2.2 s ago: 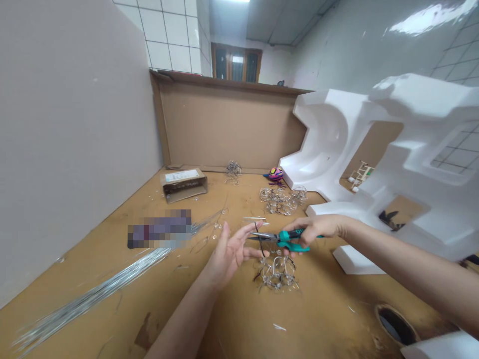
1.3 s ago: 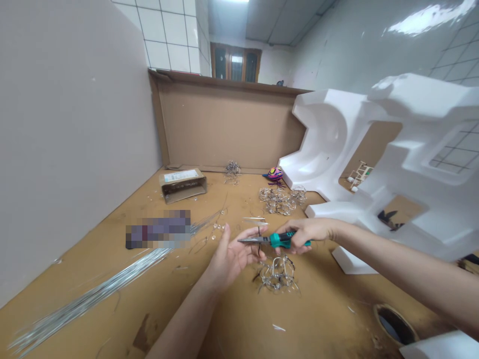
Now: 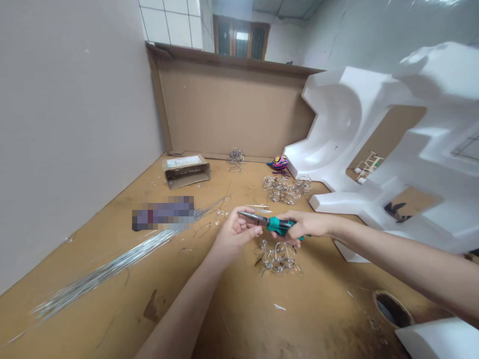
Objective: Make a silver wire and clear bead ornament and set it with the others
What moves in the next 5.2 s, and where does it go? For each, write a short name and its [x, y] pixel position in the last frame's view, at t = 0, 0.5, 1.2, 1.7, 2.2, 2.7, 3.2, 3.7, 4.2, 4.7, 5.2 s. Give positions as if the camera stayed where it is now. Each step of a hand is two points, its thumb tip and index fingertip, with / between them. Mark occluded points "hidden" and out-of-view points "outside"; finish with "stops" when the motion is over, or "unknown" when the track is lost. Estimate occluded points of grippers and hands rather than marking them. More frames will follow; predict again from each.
teal-handled pliers: [272, 224] [272, 226] [269, 222] [270, 223] [279, 229] [279, 224] stops
silver wire and bead ornament: [278, 257] [280, 259] [279, 260] [279, 287] [279, 287] [279, 287] [279, 287] [279, 287] [279, 287] [279, 287] [283, 288]
short dark tie strip: [258, 225] [260, 229] [256, 224] [257, 225] [257, 234] [255, 237] [259, 229] [259, 231] [260, 232] [283, 214] [306, 238]
left hand: [263, 230]/[258, 212] [262, 229]/[261, 229] [255, 222]/[258, 230] [255, 223]/[260, 232] [257, 225]/[257, 224] [257, 226]/[257, 226] [259, 226]/[257, 223] [261, 226]/[257, 230] [259, 225]/[256, 232] [248, 225]/[241, 220] [276, 294]/[290, 280]
right hand: [291, 241]/[278, 239] [293, 241]/[271, 241] [289, 238]/[267, 237] [287, 238]/[277, 241] [289, 237]/[286, 229] [273, 228]/[271, 222] [258, 233]/[258, 235] [258, 233]/[259, 235] [263, 232]/[262, 234] [285, 219]/[287, 218] [305, 240]/[309, 242]

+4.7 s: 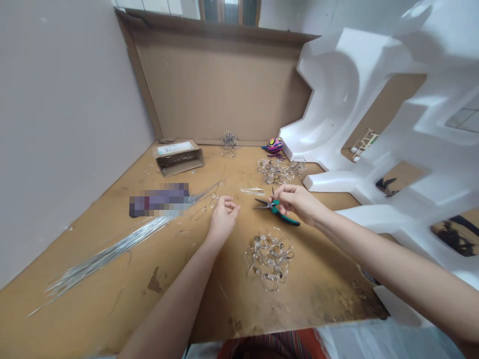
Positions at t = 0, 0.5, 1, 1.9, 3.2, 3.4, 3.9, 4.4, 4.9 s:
silver wire and bead ornament: [269, 258] [273, 259] [255, 225] [257, 217] [263, 218] [261, 218] [258, 215] [258, 218] [257, 220]
short dark tie strip: [273, 193] [293, 213] [293, 200] [274, 217] [279, 214] [279, 216] [266, 220] stops
left hand: [241, 206]/[234, 202] [265, 263]/[278, 252] [253, 208]/[250, 212] [250, 205]/[246, 203] [255, 215]/[257, 213] [265, 224]/[260, 217] [261, 217]/[258, 222] [270, 219]/[265, 224] [261, 225]/[263, 222]
right hand: [275, 197]/[277, 197] [292, 215]/[296, 217] [290, 201]/[292, 204] [274, 217]/[275, 220] [284, 211]/[287, 215] [281, 215]/[285, 220] [273, 221]/[277, 224] [275, 222]/[269, 227] [268, 221]/[264, 226]

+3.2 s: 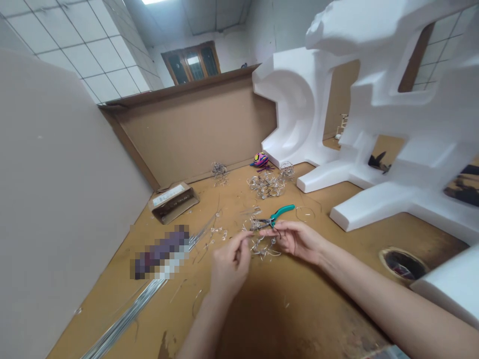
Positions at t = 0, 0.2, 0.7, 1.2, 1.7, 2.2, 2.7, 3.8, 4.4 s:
silver wire and bead ornament: [260, 239] [259, 240] [256, 237] [259, 240] [259, 242] [260, 243] [264, 248] stops
short dark tie strip: [272, 231] [272, 234] [262, 241] [266, 239] [266, 241] [264, 242] [262, 245] [265, 243] [266, 247]
left hand: [247, 241]/[251, 237] [264, 246]/[259, 239] [258, 239]/[258, 245] [266, 239]/[265, 245] [261, 247]/[264, 243] [259, 247]/[260, 250] [263, 245]/[263, 251] [266, 249]/[270, 243] [264, 250]/[268, 247]
right hand: [276, 227]/[281, 229] [273, 233]/[279, 236] [267, 241]/[273, 243] [275, 240]/[271, 247] [267, 242]/[265, 247] [269, 245]/[268, 250] [265, 248]/[272, 250] stops

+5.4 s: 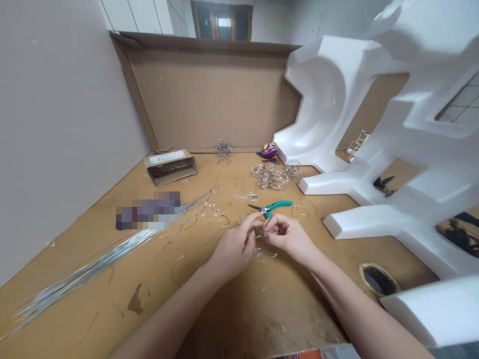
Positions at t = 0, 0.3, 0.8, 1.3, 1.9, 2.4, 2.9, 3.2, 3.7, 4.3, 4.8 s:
silver wire and bead ornament: [261, 239] [262, 243] [260, 247] [257, 230] [266, 238] [268, 248] [269, 257] [271, 265] [272, 266] [268, 253] [269, 263]
short dark tie strip: [263, 228] [265, 229] [260, 229] [249, 218] [261, 227] [263, 229] [266, 239] [268, 248] [270, 247] [266, 234] [268, 243]
left hand: [252, 235]/[263, 215] [257, 234]/[264, 214] [257, 228]/[264, 224] [222, 209]/[226, 211] [251, 226]/[255, 229] [256, 231]/[260, 233] [264, 238]/[271, 243] [268, 248]/[273, 255] [267, 244]/[268, 251] [259, 228]/[260, 230] [262, 235]/[269, 238]
right hand: [265, 237]/[270, 234] [270, 231]/[270, 235] [268, 231]/[264, 233] [279, 229]/[282, 231] [271, 232]/[275, 233] [266, 233]/[267, 232] [268, 244]/[262, 215] [272, 253]/[259, 214] [273, 253]/[259, 221] [271, 233]/[270, 235] [267, 245]/[265, 250]

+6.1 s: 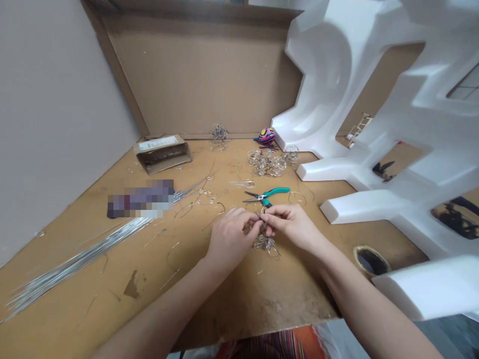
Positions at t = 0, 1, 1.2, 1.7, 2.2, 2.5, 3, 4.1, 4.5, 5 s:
silver wire and bead ornament: [264, 240] [265, 237] [264, 237] [265, 233] [263, 240] [263, 239] [261, 240] [254, 222] [254, 218] [265, 226]
short dark tie strip: [262, 215] [263, 218] [260, 221] [264, 216] [261, 226] [259, 218] [259, 217] [251, 205] [249, 206] [263, 214]
left hand: [259, 222]/[259, 225] [256, 227]/[258, 231] [253, 226]/[255, 229] [257, 222]/[265, 212] [259, 223]/[263, 226] [256, 217]/[260, 212] [257, 217]/[260, 219] [235, 206]/[239, 207] [223, 201]/[227, 203] [252, 219]/[253, 225]
right hand: [260, 217]/[262, 225] [260, 220]/[264, 221] [261, 224]/[266, 222] [268, 219]/[269, 221] [268, 220]/[267, 225] [270, 217]/[266, 221] [269, 217]/[264, 222] [275, 217]/[274, 216] [283, 217]/[282, 216] [275, 221]/[274, 222]

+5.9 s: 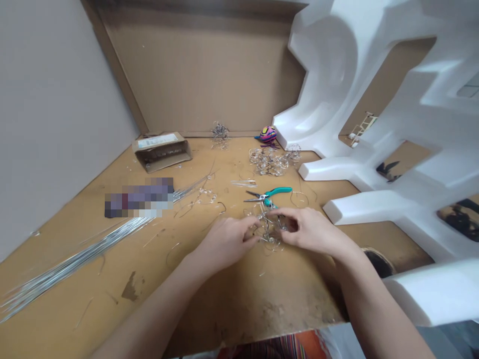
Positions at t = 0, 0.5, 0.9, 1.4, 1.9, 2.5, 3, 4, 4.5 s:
silver wire and bead ornament: [268, 229] [262, 211] [262, 212] [260, 226] [257, 226] [253, 220] [246, 215] [255, 218] [251, 197]
left hand: [257, 235]/[260, 231] [252, 223]/[250, 229] [257, 229]/[258, 233] [250, 223]/[254, 222] [248, 214]/[249, 216] [243, 207]/[241, 207] [237, 207]/[237, 205] [249, 213]/[252, 202] [255, 211]/[260, 228]
right hand: [285, 233]/[270, 215] [284, 217]/[271, 193] [288, 214]/[271, 210] [281, 219]/[261, 222] [279, 220]/[267, 226] [268, 226]/[260, 212] [263, 235]/[255, 210] [262, 217]/[260, 228] [260, 222]/[254, 223]

